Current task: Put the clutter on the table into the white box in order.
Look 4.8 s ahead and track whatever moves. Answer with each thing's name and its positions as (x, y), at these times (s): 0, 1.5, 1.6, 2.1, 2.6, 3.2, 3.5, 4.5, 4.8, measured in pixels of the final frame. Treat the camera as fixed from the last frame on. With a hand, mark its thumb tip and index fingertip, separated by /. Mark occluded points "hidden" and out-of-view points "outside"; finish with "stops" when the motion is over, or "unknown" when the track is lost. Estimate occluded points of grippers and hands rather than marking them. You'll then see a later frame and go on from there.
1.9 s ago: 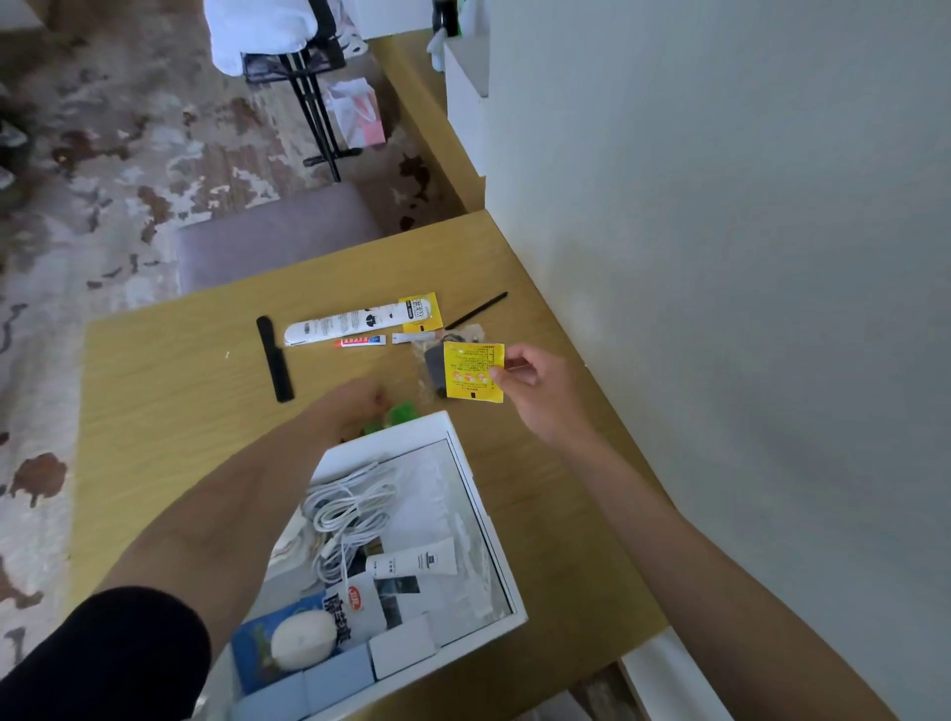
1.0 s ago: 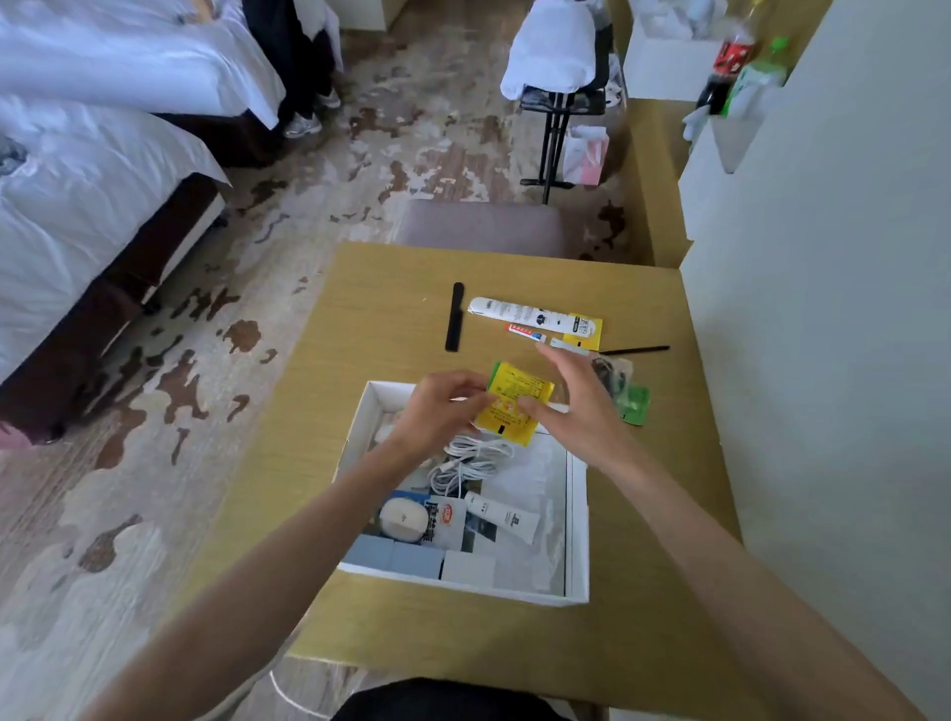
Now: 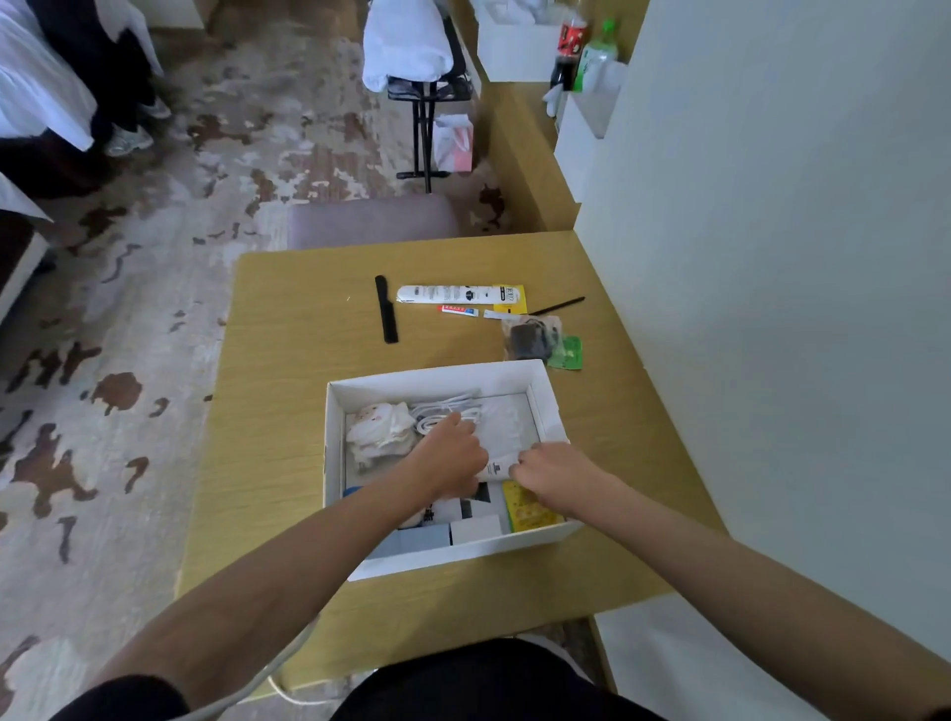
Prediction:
black charger in clear bag: (530, 339) (525, 329) (537, 320) (557, 306) (503, 410) (487, 422) (485, 424) (491, 424) (503, 422)
mini toothpaste tube: (461, 311) (461, 311) (461, 311) (454, 313) (443, 317) hidden hidden hidden (402, 482)
left hand: (470, 471)/(459, 463) (470, 320)/(469, 329) (473, 322)/(472, 326) (451, 319)/(453, 309) (444, 321)/(447, 328) (468, 433)/(462, 391) (460, 424)/(458, 389) (407, 449)/(422, 429) (409, 344)/(421, 330)
right hand: (536, 476)/(527, 471) (511, 338)/(532, 315) (522, 327)/(541, 305) (540, 317)/(555, 273) (506, 437)/(488, 379) (517, 439)/(476, 400) (518, 443)/(476, 397) (486, 426)/(473, 404) (507, 357)/(498, 351)

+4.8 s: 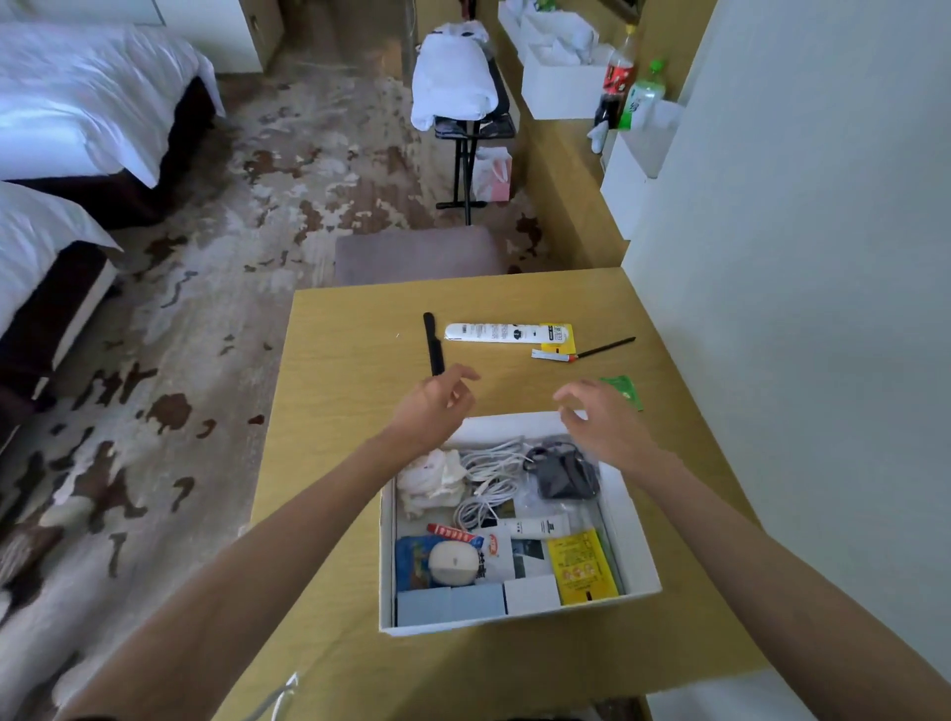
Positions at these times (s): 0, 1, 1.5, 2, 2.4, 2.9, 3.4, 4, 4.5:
mini toothpaste tube: (553, 355) (566, 360) (540, 446) (541, 482) (542, 511) (543, 548) stops
keys with fobs: hidden (486, 443) (477, 379) (447, 417) (476, 497) (507, 532) stops
black pencil: (605, 346) (605, 346) (605, 346) (605, 346) (605, 346) (605, 346) (605, 346) (600, 372) (534, 352)
left hand: (467, 393)/(478, 378) (504, 421)/(490, 422) (462, 356)/(457, 369) (426, 390)/(430, 407) (454, 475)/(453, 484) (475, 441)/(476, 450) (532, 345)/(527, 354) (452, 372)/(431, 374) (428, 369)/(420, 386)
right hand: (565, 408)/(555, 400) (568, 362)/(574, 372) (546, 447)/(542, 452) (511, 505)/(500, 481) (471, 527)/(477, 530) (538, 473)/(529, 462) (606, 363)/(596, 354) (608, 369)/(607, 367) (540, 350)/(541, 348)

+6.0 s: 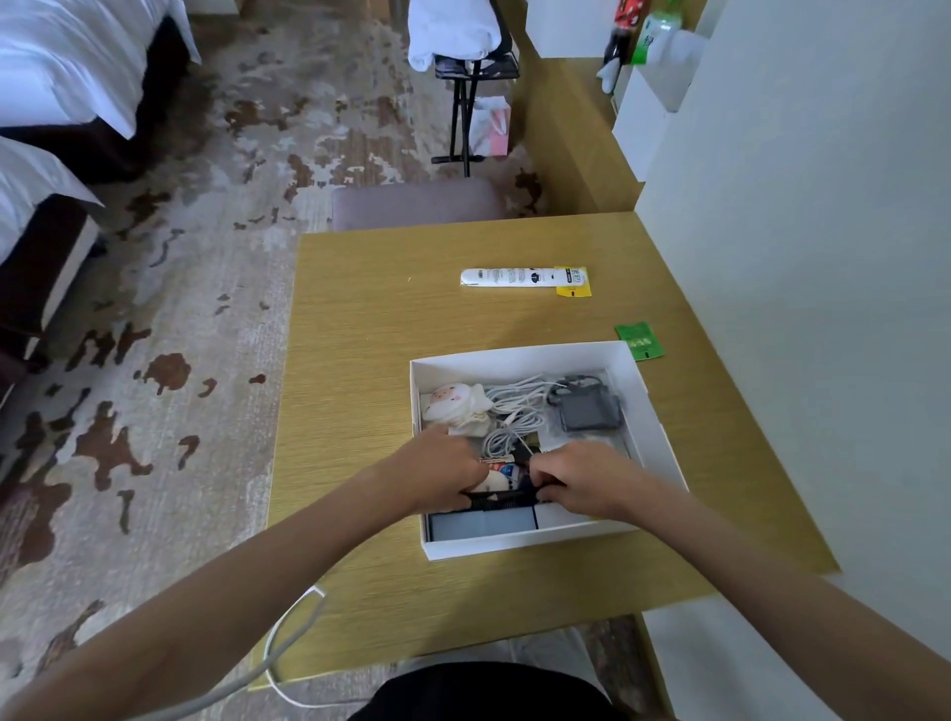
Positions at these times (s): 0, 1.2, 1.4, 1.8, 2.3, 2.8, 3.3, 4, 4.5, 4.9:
yellow sachet: (574, 285) (574, 285) (574, 285) (574, 285) (577, 276) (602, 330) (600, 342) (616, 316) (633, 269) (613, 389)
green sachet: (639, 342) (639, 342) (639, 342) (639, 342) (632, 338) (635, 357) (648, 370) (653, 321) (635, 302) (607, 424)
left hand: (464, 492)/(463, 477) (479, 387)/(477, 392) (496, 348)/(501, 351) (561, 303)/(560, 306) (588, 308)/(588, 293) (595, 318)/(604, 316) (592, 341)/(613, 315) (623, 301)/(622, 307) (632, 275)/(634, 292) (610, 394)/(606, 393)
right hand: (538, 493)/(543, 487) (535, 432)/(529, 429) (587, 364)/(581, 362) (633, 320)/(631, 320) (627, 340)/(637, 324) (633, 359)/(644, 328) (644, 366)/(654, 337) (651, 317)/(652, 291) (628, 309)/(643, 236) (621, 416)/(623, 366)

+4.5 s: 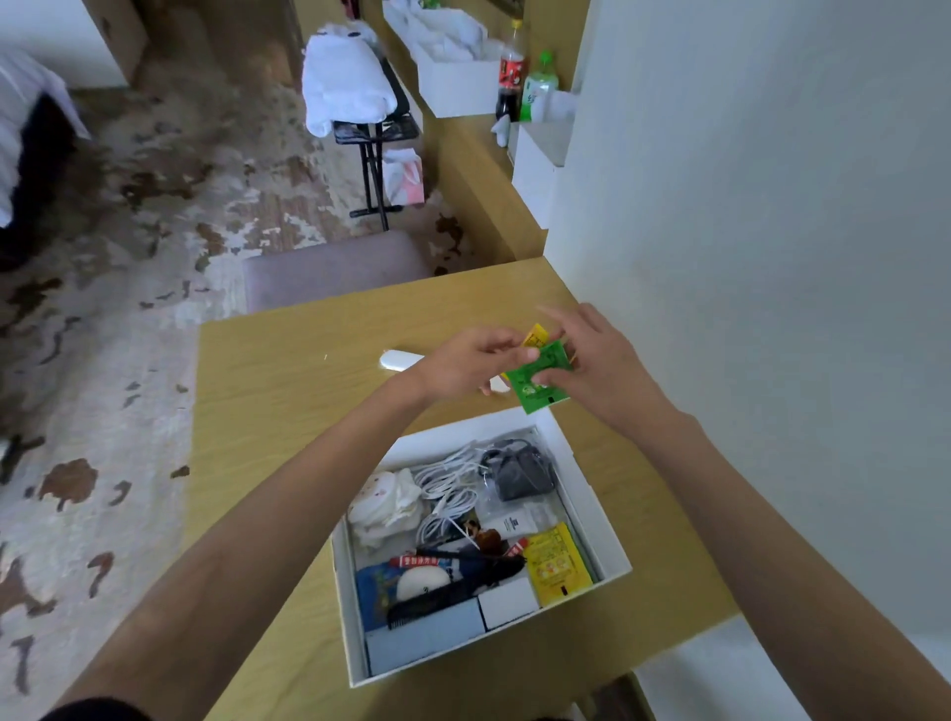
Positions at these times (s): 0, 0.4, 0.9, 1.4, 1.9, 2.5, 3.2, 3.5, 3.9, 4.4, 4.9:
yellow sachet: (535, 339) (538, 459) hidden hidden hidden hidden hidden hidden hidden hidden hidden
green sachet: (539, 376) (535, 502) (562, 537) (521, 433) stops
long white toothbrush case: (407, 363) (407, 363) (407, 363) (407, 363) (459, 344) (443, 334) (420, 308) (425, 330) (453, 402) (421, 450) outside
white box: (468, 540) (468, 540) (468, 540) (468, 540) (468, 540) (468, 540) (462, 446) (451, 419) stops
left hand: (532, 350)/(537, 365) (533, 468)/(532, 463) (547, 505)/(546, 503) (534, 435)/(538, 438) (451, 379)/(455, 353) (438, 378)/(430, 362) (418, 351)/(409, 324) (416, 375)/(412, 343) (464, 439)/(465, 406) (381, 395)/(389, 393) (355, 439)/(344, 416)
right hand: (536, 380)/(538, 308) (548, 488)/(544, 432) (583, 493)/(578, 456) (578, 434)/(577, 414) (521, 378)/(515, 373) (486, 413)/(518, 429) (479, 347)/(502, 362) (490, 320)/(488, 322) (485, 438)/(469, 403) (469, 442)/(462, 434) (545, 414)/(556, 388)

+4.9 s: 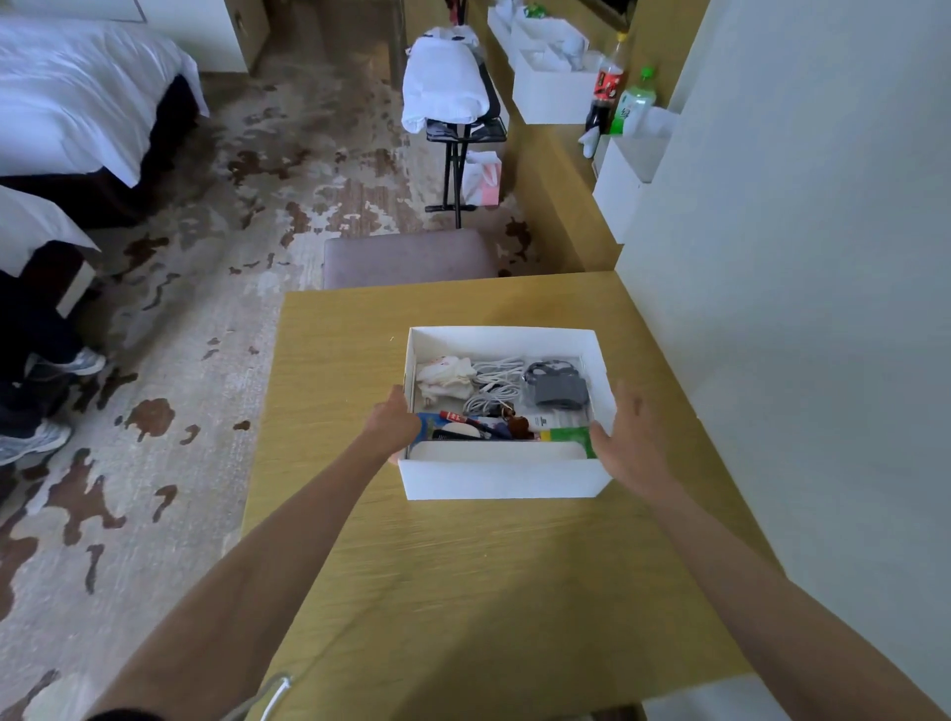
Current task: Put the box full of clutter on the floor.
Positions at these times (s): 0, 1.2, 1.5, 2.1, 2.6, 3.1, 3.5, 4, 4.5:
white box: (507, 413) (159, 594) outside outside hidden hidden hidden hidden hidden
left hand: (412, 418)/(404, 395) outside outside outside unknown
right hand: (598, 425)/(613, 401) (301, 542)/(297, 519) outside outside unknown

